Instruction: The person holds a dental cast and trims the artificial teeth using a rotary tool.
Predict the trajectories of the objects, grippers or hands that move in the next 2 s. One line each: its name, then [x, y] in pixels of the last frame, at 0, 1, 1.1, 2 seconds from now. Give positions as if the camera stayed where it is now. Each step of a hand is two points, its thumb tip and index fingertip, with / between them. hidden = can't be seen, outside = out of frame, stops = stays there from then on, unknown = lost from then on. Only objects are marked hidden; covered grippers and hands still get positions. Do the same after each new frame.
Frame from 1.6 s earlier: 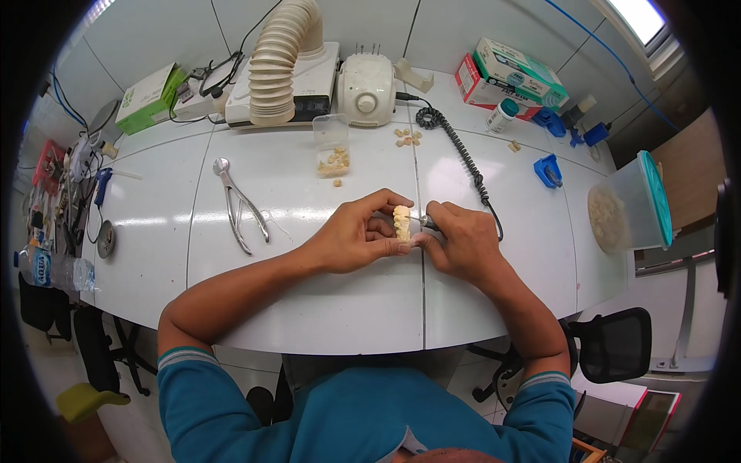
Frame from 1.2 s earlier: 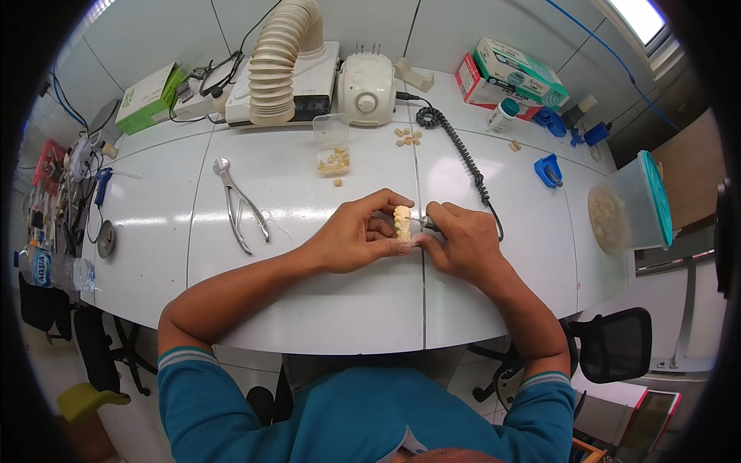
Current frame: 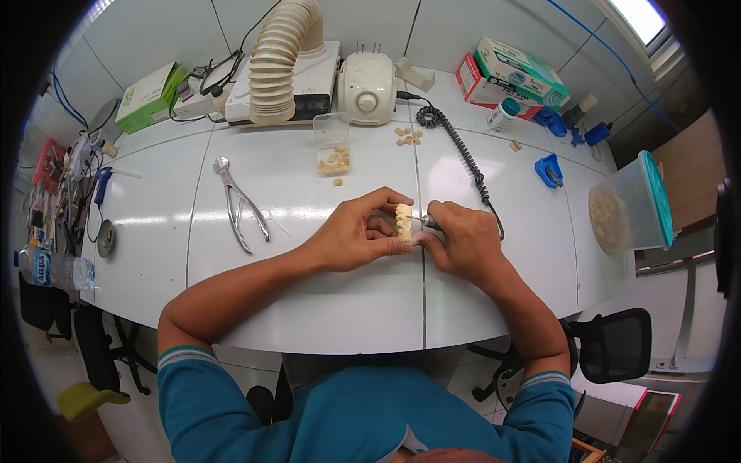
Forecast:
rotary handpiece with coiled cord: [431, 221] [465, 194] [469, 190] [459, 196]
left hand: [411, 248]/[412, 208] [388, 242]/[396, 188] [384, 245]/[394, 191] [376, 207]/[388, 156]
right hand: [416, 236]/[435, 223] [435, 208]/[468, 204] [441, 203]/[473, 200] [436, 206]/[463, 204]

